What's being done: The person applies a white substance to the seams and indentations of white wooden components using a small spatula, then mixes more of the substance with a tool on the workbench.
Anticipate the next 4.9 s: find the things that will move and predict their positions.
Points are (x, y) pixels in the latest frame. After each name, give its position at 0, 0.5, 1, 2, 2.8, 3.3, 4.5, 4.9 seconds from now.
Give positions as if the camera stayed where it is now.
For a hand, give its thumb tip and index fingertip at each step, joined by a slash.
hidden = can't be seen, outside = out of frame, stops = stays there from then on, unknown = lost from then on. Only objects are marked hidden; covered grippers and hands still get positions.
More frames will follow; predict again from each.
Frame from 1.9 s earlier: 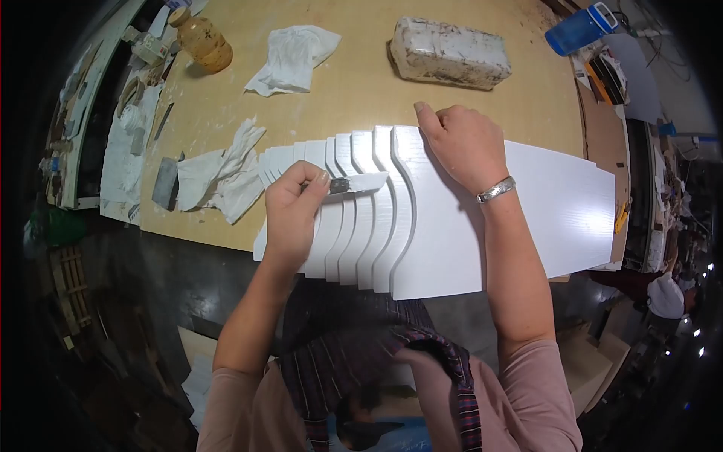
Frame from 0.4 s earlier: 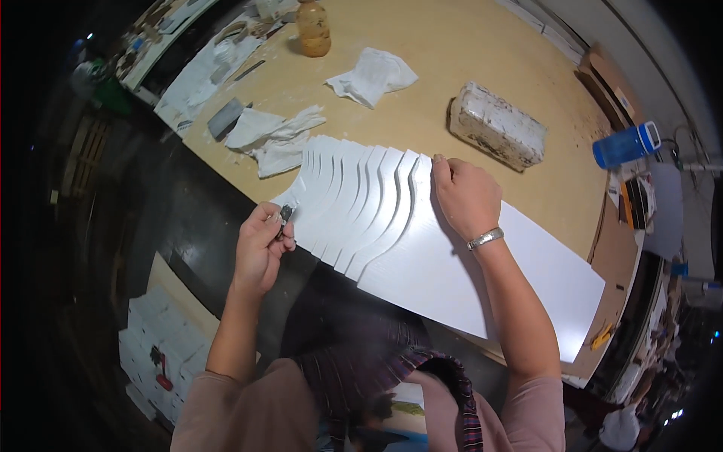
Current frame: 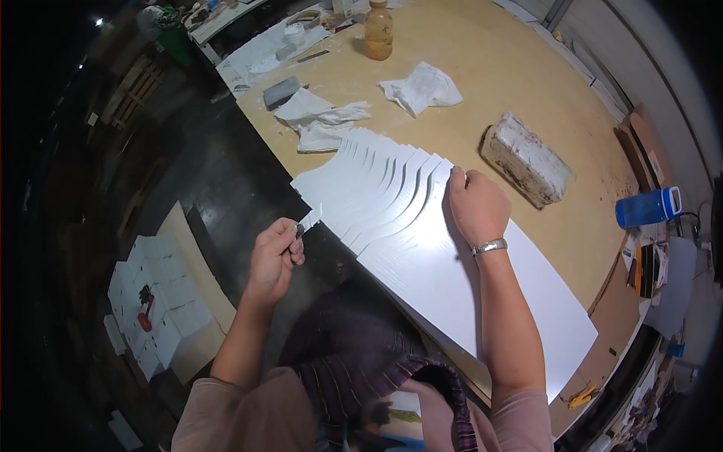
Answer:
small metal spatula: (307, 221) (313, 223) (319, 214) (329, 230) (332, 228) (328, 234) stops
left hand: (293, 226)/(297, 233) (299, 224)/(304, 226) (309, 222)/(313, 226) (316, 230)/(318, 243) (318, 228)/(322, 239) (315, 233)/(318, 244) (315, 237)/(319, 248) (316, 239)/(320, 250)

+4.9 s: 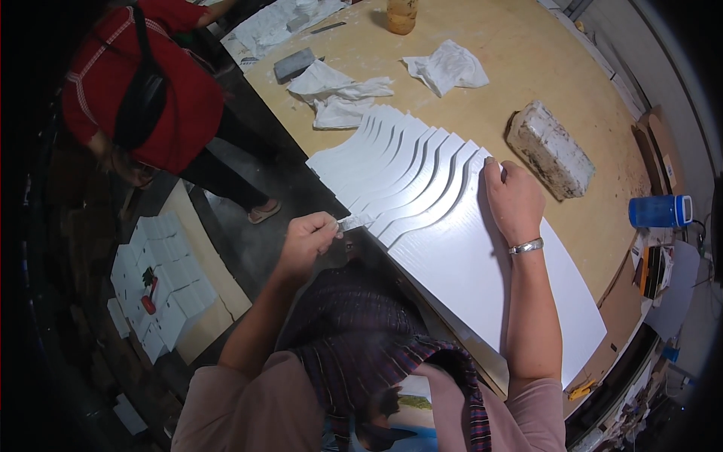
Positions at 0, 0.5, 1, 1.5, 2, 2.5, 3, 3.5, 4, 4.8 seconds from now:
small metal spatula: (349, 223) (351, 221) (359, 221) (368, 221) (374, 232) (382, 229) (389, 225) (392, 220) (388, 223) (399, 220)
left hand: (336, 225)/(340, 237) (339, 224)/(342, 236) (345, 220)/(348, 233) (353, 220)/(355, 233) (357, 231)/(359, 242) (365, 227)/(367, 236) (370, 222)/(368, 232) (374, 217)/(373, 226) (372, 217)/(368, 226) (382, 212)/(379, 222)

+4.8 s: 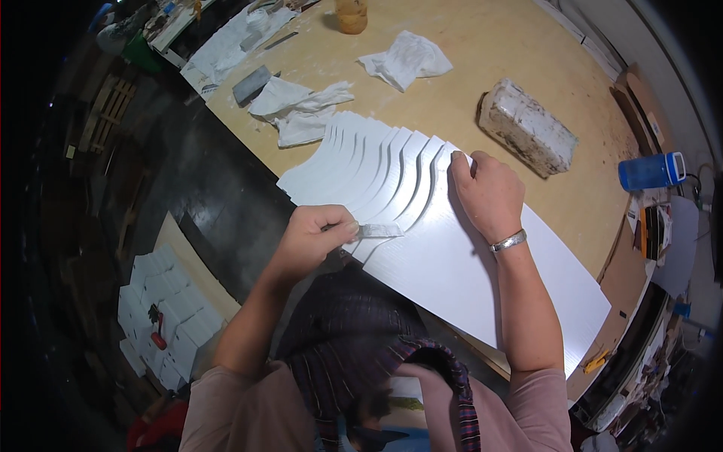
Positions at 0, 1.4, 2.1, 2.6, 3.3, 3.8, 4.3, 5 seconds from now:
small metal spatula: (373, 232) (378, 222) (368, 235) (372, 232) (351, 241) (352, 247) stops
left hand: (354, 227)/(353, 236) (360, 221)/(358, 233) (350, 232)/(350, 240) (355, 231)/(356, 241) (335, 241)/(336, 251) (337, 248)/(339, 259) (331, 254)/(336, 265) (332, 256)/(337, 266)

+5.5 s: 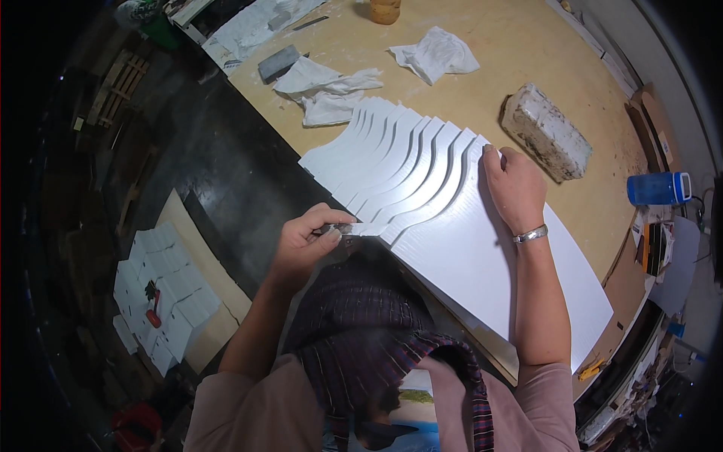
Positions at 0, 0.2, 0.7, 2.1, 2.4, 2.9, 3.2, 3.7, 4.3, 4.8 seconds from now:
small metal spatula: (352, 229) (347, 227) (358, 228) (363, 204) (364, 206) (335, 195) (346, 195) (342, 184) (330, 168) (338, 172)
left hand: (339, 235)/(353, 225) (335, 237)/(346, 221) (337, 234)/(348, 220) (347, 203)/(356, 194) (348, 202)/(359, 192) (318, 193)/(327, 183) (327, 194)/(336, 185) (327, 185)/(335, 175) (319, 167)/(325, 159) (325, 163)/(325, 170)

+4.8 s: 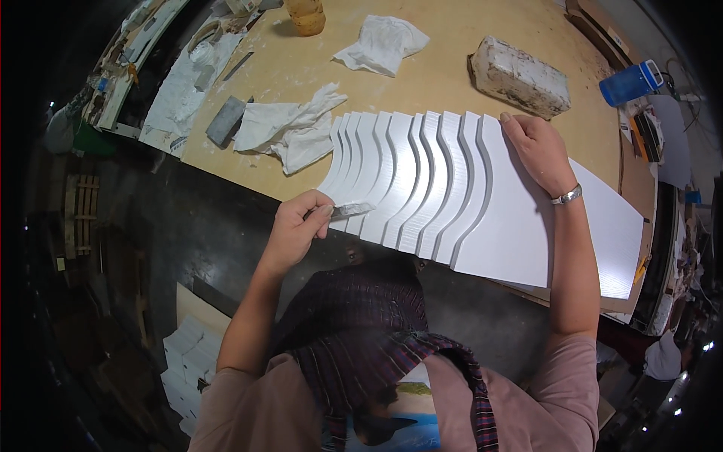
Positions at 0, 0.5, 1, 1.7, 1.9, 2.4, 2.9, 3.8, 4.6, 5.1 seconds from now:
small metal spatula: (348, 210) (352, 200) (370, 183) (364, 137) (367, 131) (358, 139) (371, 179) (362, 219) (369, 212) (372, 208)
left hand: (330, 208)/(333, 214) (335, 198)/(337, 208) (352, 180)/(352, 192) (350, 139)/(350, 155) (352, 132)/(353, 148) (343, 143)/(347, 157) (356, 192)/(360, 185) (345, 221)/(346, 219) (350, 210)/(351, 208) (354, 210)/(356, 207)

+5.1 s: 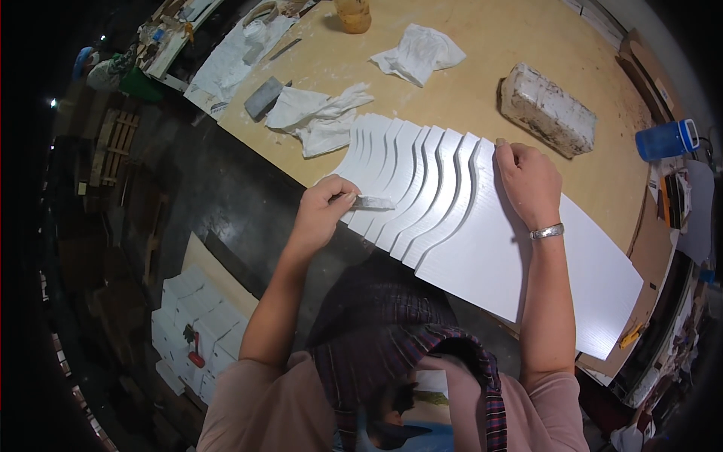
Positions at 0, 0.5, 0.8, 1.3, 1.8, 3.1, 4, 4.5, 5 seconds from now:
small metal spatula: (369, 203) (374, 206) (374, 207) (381, 206) (367, 202) (355, 210) (366, 205) (368, 203) (362, 207)
left hand: (353, 201)/(355, 199) (356, 204)/(359, 203) (357, 204)/(360, 203) (362, 203)/(365, 202) (350, 200)/(353, 201) (341, 209)/(343, 208) (349, 203)/(351, 200) stops

